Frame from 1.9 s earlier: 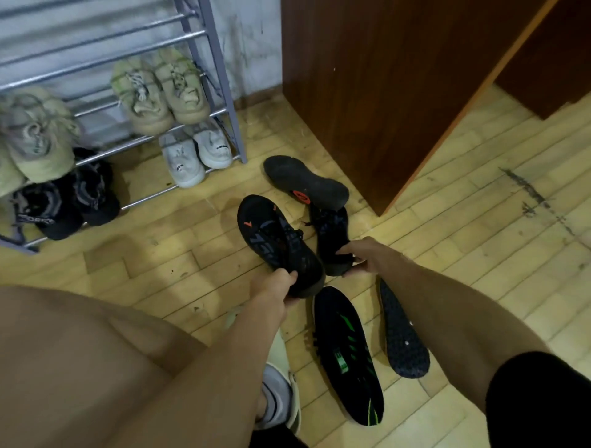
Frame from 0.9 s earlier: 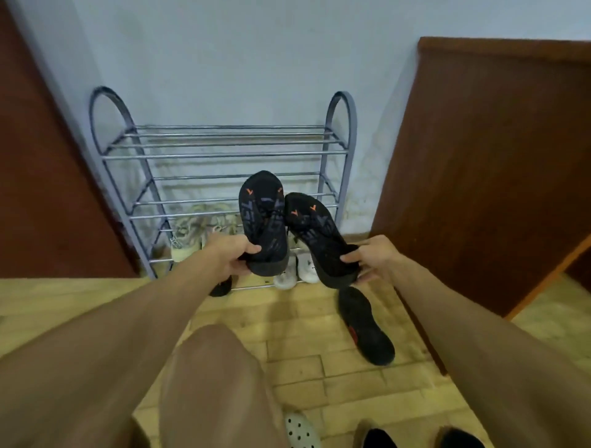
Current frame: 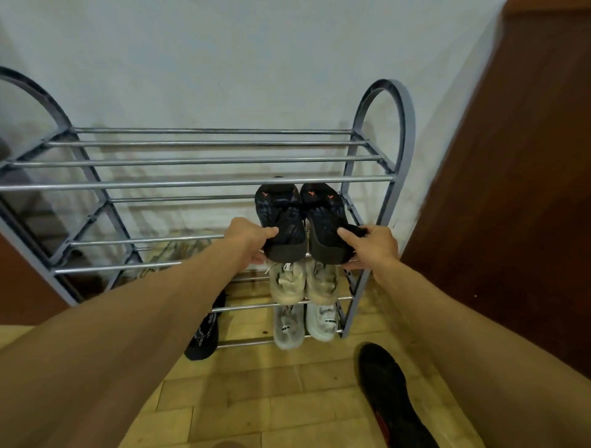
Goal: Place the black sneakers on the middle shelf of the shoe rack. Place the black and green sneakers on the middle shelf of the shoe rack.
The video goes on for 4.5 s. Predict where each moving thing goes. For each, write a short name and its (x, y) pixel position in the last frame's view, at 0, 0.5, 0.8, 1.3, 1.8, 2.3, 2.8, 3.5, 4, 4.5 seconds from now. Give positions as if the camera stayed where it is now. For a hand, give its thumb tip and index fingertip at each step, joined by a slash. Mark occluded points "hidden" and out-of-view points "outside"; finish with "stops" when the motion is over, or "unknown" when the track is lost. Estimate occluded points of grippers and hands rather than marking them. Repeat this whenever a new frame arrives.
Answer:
left hand: (279, 230)/(267, 237) (314, 282)/(303, 292) (405, 434)/(399, 434) outside outside outside outside/(108, 424) unknown
right hand: (337, 232)/(347, 234) (377, 287)/(380, 285) (449, 418)/(448, 398) outside outside outside outside/(134, 384) outside outside outside

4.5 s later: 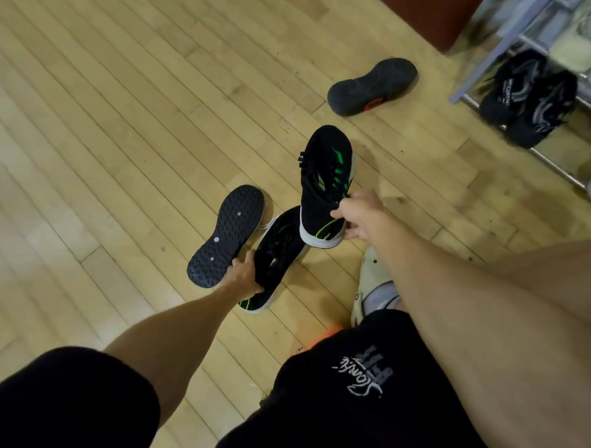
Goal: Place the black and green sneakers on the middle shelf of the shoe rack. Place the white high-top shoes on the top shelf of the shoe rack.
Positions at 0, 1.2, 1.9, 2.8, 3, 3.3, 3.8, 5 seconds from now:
black and green sneaker: (325, 187) outside outside outside stops
black and green sneaker: (274, 259) outside outside outside stops
white knit shoe: (226, 236) (226, 236) (226, 236) (226, 236) (226, 236) (226, 236) (228, 237) (281, 213)
left hand: (262, 292)/(251, 253) (570, 75)/(548, 68) outside outside outside (336, 121)/(326, 115) (225, 250)/(208, 238) (271, 239)/(251, 234)
right hand: (332, 218)/(336, 207) outside outside outside outside (398, 113)/(402, 119) (324, 208)/(329, 200) (352, 211)/(346, 199)

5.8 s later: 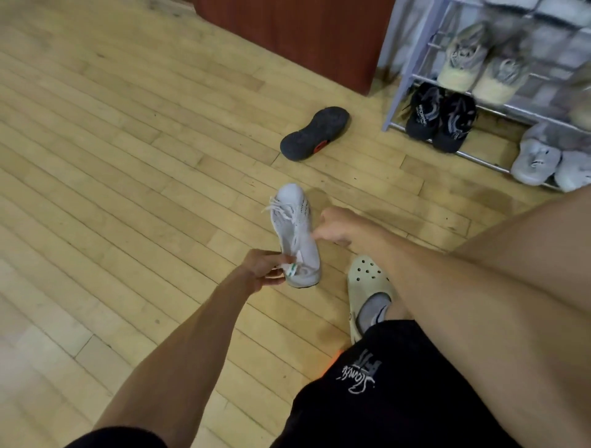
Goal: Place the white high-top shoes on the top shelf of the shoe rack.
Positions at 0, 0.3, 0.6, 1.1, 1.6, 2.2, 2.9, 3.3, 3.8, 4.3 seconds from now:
white knit shoe: (295, 235) (347, 106) outside outside outside outside outside outside outside outside
left hand: (295, 263)/(290, 264) (329, 155)/(322, 150) outside outside outside outside (578, 365)/(568, 346) outside outside outside
right hand: (310, 236)/(316, 233) (352, 162)/(349, 152) (540, 8)/outside outside outside outside (556, 439)/(566, 442) outside outside outside

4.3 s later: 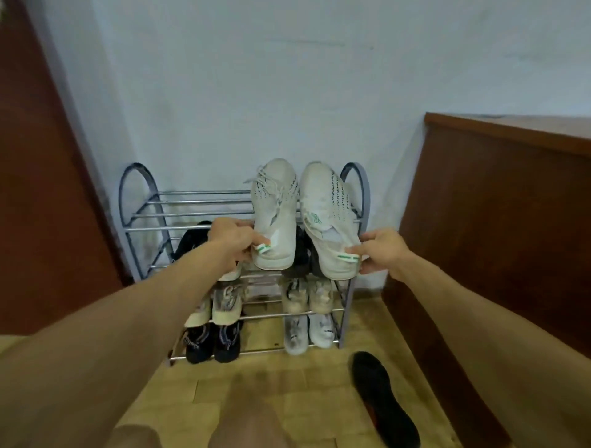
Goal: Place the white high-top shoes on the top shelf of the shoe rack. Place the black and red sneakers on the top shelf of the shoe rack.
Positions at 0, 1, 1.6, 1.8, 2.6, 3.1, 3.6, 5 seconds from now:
white knit shoe: (274, 214) (287, 199) stops
white knit shoe: (330, 220) (322, 200) stops
black and red sneaker: (383, 400) (383, 400) (383, 400) (382, 396) (336, 412) (319, 394) (194, 306) (141, 394)
black and red sneaker: (101, 400) (101, 400) (101, 400) (101, 400) (101, 400) (101, 400) (101, 400) (79, 417)
left hand: (272, 244)/(258, 230) (292, 194)/(280, 193) (372, 377)/(370, 379) (367, 404)/(364, 403) (328, 432)/(320, 429) (302, 401)/(300, 399) (204, 352)/(201, 342) outside/(20, 444)
right hand: (343, 252)/(348, 244) (356, 219)/(353, 219) (408, 391)/(413, 385) (397, 426)/(413, 423) outside/(366, 433) (330, 432)/(342, 418) (218, 359)/(224, 333) (151, 419)/(157, 412)

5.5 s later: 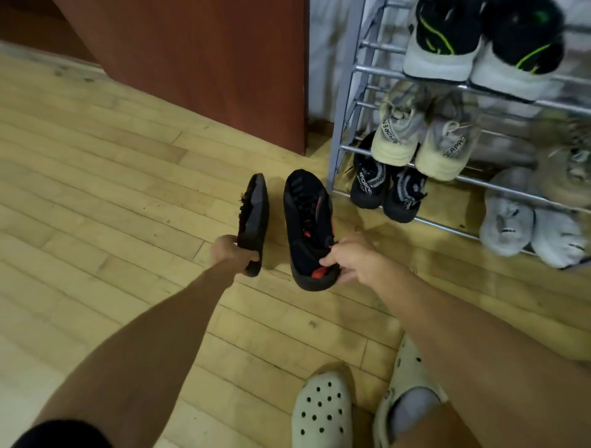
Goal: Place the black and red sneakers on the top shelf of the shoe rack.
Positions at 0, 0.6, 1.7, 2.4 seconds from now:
black and red sneaker: (309, 229) (311, 258) (270, 195) hidden
black and red sneaker: (252, 223) (258, 283) (178, 207) outside
left hand: (258, 257)/(242, 243) (245, 310)/(230, 290) (182, 262)/(186, 250) outside
right hand: (319, 265)/(322, 257) (326, 286)/(332, 274) (326, 225)/(341, 213) outside

